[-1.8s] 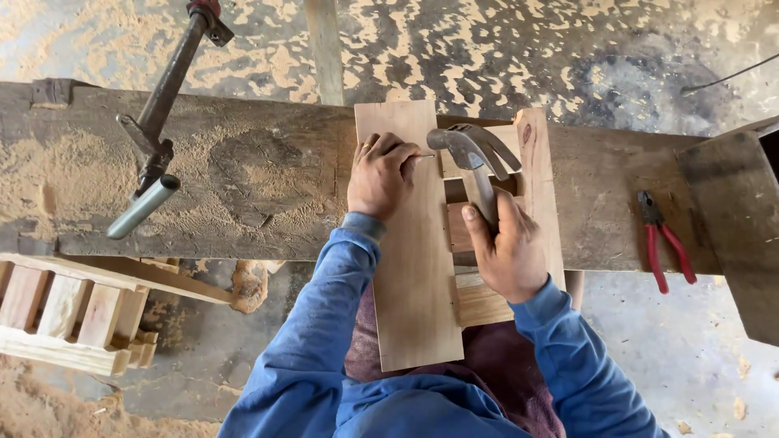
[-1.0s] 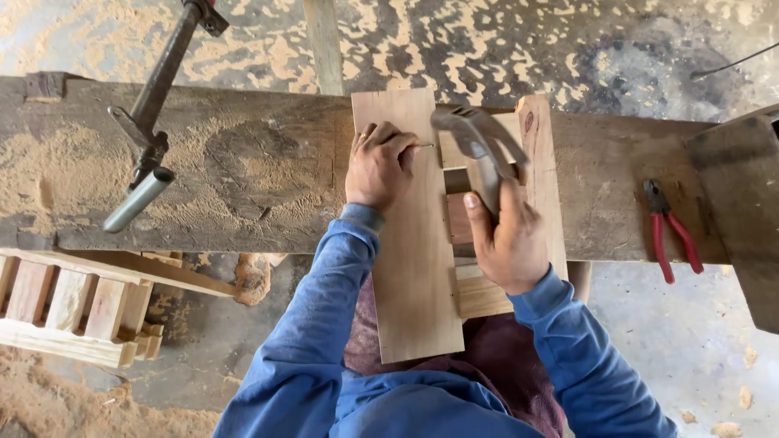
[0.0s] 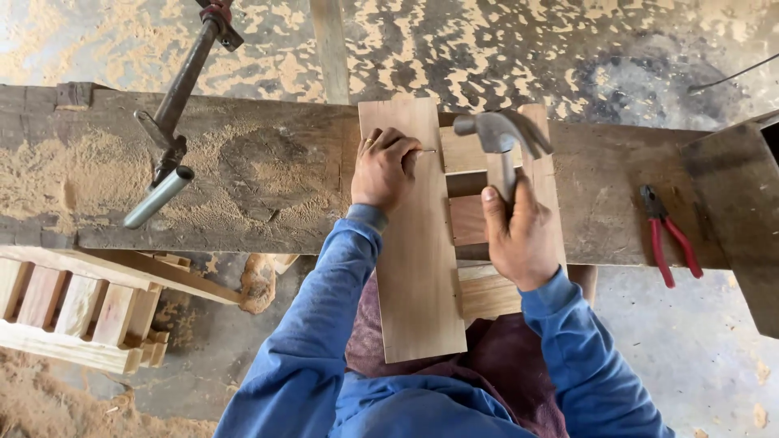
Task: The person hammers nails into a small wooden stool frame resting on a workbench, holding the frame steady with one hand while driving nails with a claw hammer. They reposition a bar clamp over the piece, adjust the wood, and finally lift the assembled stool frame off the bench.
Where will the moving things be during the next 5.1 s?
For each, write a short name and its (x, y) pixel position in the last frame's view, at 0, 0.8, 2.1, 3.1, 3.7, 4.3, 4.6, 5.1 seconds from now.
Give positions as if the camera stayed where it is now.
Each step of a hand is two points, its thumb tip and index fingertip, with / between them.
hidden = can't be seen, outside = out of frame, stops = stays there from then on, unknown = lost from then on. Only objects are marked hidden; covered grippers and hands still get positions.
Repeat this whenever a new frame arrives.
claw hammer: (503, 164) (501, 168) (487, 250) (560, 331) (602, 305) (577, 285) (572, 256) (504, 267)
slatted wooden stool frame: (455, 223) (455, 223) (455, 223) (455, 223) (444, 219) (434, 207) (454, 166) (450, 167)
thin steel nail: (427, 150) (423, 148) (434, 223) (437, 250) (503, 128) (471, 175) (455, 198) (428, 236)
left hand: (417, 150)/(418, 148) (413, 150)/(415, 148) (426, 225)/(426, 222) (428, 251)/(426, 247) (491, 129)/(489, 127) (371, 210)/(371, 208) (400, 194)/(402, 193) (418, 239)/(420, 230)
right hand: (486, 189)/(501, 195) (488, 193)/(500, 207) (478, 278)/(494, 278) (549, 347)/(538, 340) (588, 320)/(575, 315) (546, 292)/(573, 289) (549, 269)/(580, 267) (487, 287)/(502, 277)

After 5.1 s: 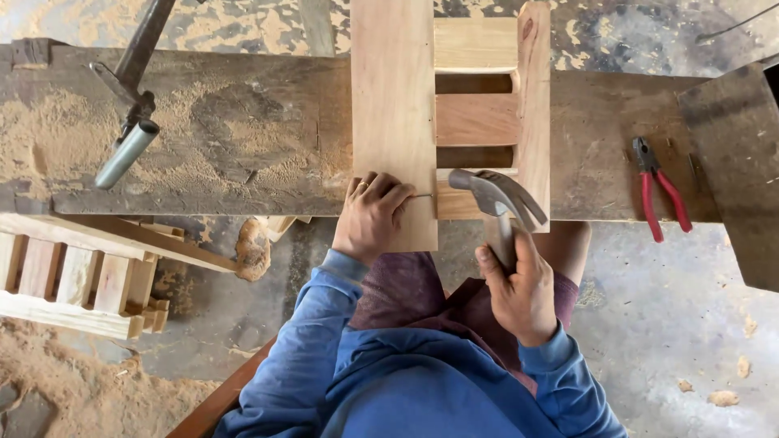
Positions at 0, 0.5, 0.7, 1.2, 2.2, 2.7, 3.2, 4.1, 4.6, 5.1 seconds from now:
claw hammer: (499, 226) (473, 227) (543, 242) (567, 227) (552, 155) (547, 207) (445, 233) (433, 219) (428, 222) (437, 215)
slatted wooden stool frame: (444, 119) (444, 119) (444, 119) (428, 119) (466, 107) (463, 125) (451, 120) stops
thin steel nail: (420, 196) (416, 196) (424, 190) (410, 135) (381, 24) (389, 208) (378, 215) (371, 218) stops
left hand: (409, 199)/(411, 190) (408, 197)/(409, 192) (418, 190)/(418, 185) (410, 235)/(406, 229) (367, 34)/(366, 38) (385, 227)/(379, 215) (381, 226)/(374, 227) stops
right hand: (481, 247)/(497, 237) (459, 253)/(480, 239) (521, 256)/(535, 254) (545, 245)/(561, 235) (538, 178)/(569, 161) (518, 225)/(551, 199) (438, 256)/(438, 225) (442, 240)/(446, 213) (433, 235)/(431, 199) (440, 238)/(441, 205)

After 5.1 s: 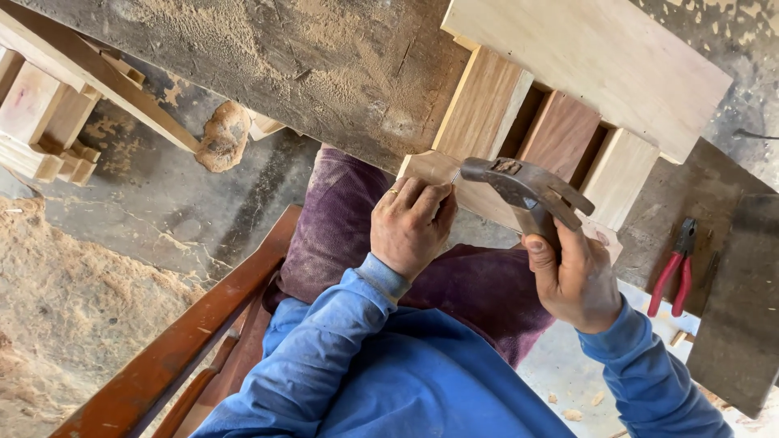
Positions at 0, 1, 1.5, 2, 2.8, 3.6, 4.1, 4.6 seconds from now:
claw hammer: (536, 212) (557, 202) (548, 213) (565, 235) (615, 258) (597, 249) (581, 245) (645, 273)
thin steel nail: (454, 179) (457, 175) (457, 175) (456, 176) (531, 211) stops
left hand: (453, 194)/(447, 189) (453, 198)/(448, 190) (453, 192)/(445, 190) (452, 192)/(445, 188) (518, 225)/(513, 217) (527, 216)/(521, 212) stops
right hand: (530, 239)/(542, 202) (549, 226)/(554, 192) (542, 234)/(557, 198) (539, 242)/(546, 200) (614, 272)/(601, 277) (591, 270)/(602, 246) (583, 269)/(594, 242) (633, 288)/(639, 266)

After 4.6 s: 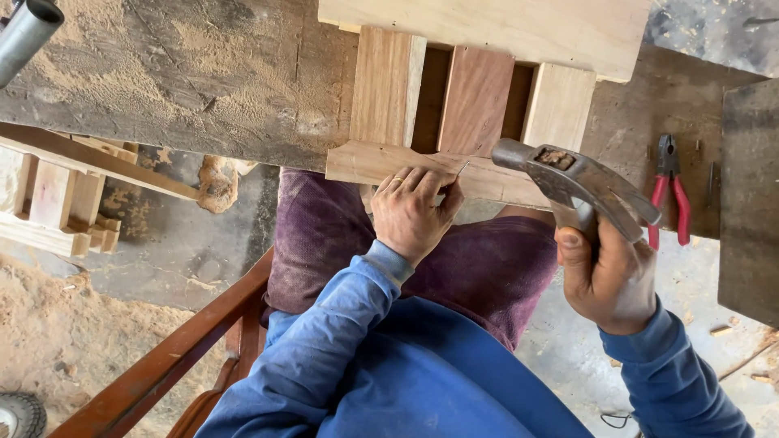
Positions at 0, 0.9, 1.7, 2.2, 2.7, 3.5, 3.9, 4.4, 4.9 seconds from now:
claw hammer: (577, 209) (534, 201) (619, 197) (632, 221) (618, 214) (620, 204) (607, 203) (658, 201) (636, 210)
thin steel nail: (461, 169) (458, 172) (459, 161) (538, 173) (539, 171) (541, 168) (537, 172) (538, 168) (541, 175)
left hand: (456, 182)/(448, 179) (454, 183)/(446, 181) (452, 176)/(445, 175) (531, 187)/(526, 184) stops
right hand: (565, 228)/(573, 202) (529, 220)/(543, 185) (604, 221)/(604, 222) (628, 236)/(625, 251) (610, 233)/(620, 219) (612, 227)/(627, 194) (607, 228)/(625, 193) (642, 225)/(650, 207) (628, 228)/(632, 227)

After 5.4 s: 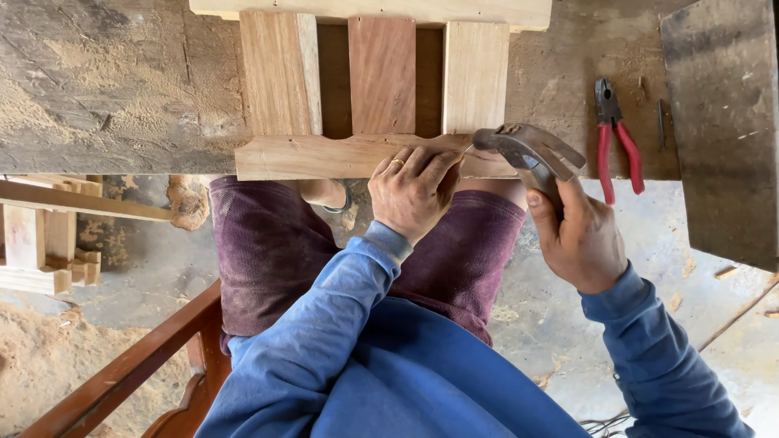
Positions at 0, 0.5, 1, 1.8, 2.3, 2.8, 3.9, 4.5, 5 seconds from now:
claw hammer: (538, 174) (534, 174) (564, 180) (543, 179) (530, 167) (582, 224) (562, 219) (571, 222) (563, 194)
thin steel nail: (466, 150) (465, 150) (472, 154) (462, 144) (459, 145) hidden (483, 133) (477, 136) (477, 131)
left hand: (459, 160)/(456, 155) (458, 160)/(456, 155) (458, 159)/(456, 154) (455, 157)/(452, 152) (454, 157)/(452, 148) (327, 130)/(327, 128) (476, 136)/(479, 129) (470, 139)/(478, 126) (467, 133)/(475, 125)
right hand: (537, 196)/(549, 175) (537, 199)/(550, 175) (552, 198)/(568, 184) (531, 196)/(545, 174) (535, 193)/(550, 178) (571, 236)/(564, 249) (545, 235)/(539, 228) (545, 229)/(554, 225) (542, 211)/(571, 194)

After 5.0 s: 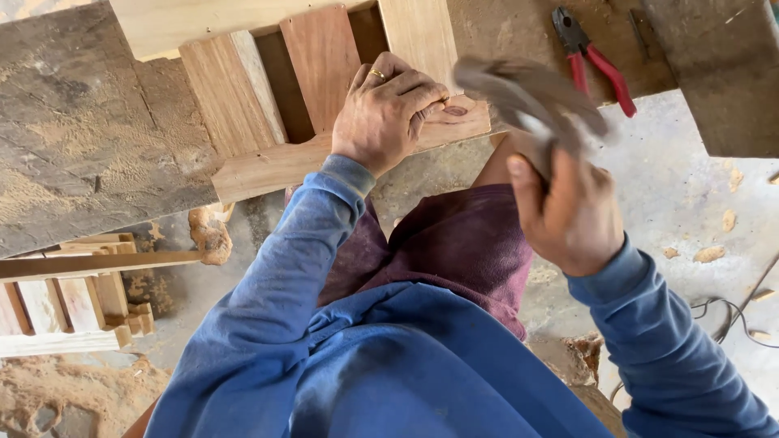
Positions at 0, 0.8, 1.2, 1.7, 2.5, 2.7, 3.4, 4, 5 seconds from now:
claw hammer: (536, 136) (533, 129) (504, 132) (534, 138) (532, 139) (524, 138) (496, 142) (544, 147) (540, 85)
left hand: (434, 106)/(439, 96) (426, 99)/(432, 95) (418, 101)/(431, 95) (418, 106)/(431, 99) (415, 103)/(429, 100) (416, 102)/(429, 96) (414, 104)/(427, 100) (409, 79)/(414, 73) (221, 78)/(219, 79)
right hand: (520, 159)/(545, 133) (518, 158)/(537, 145) (499, 160)/(522, 132) (516, 169)/(546, 131) (515, 163)/(533, 132) (510, 164)/(533, 129) (489, 169)/(508, 127) (527, 166)/(541, 156) (455, 104)/(506, 71)

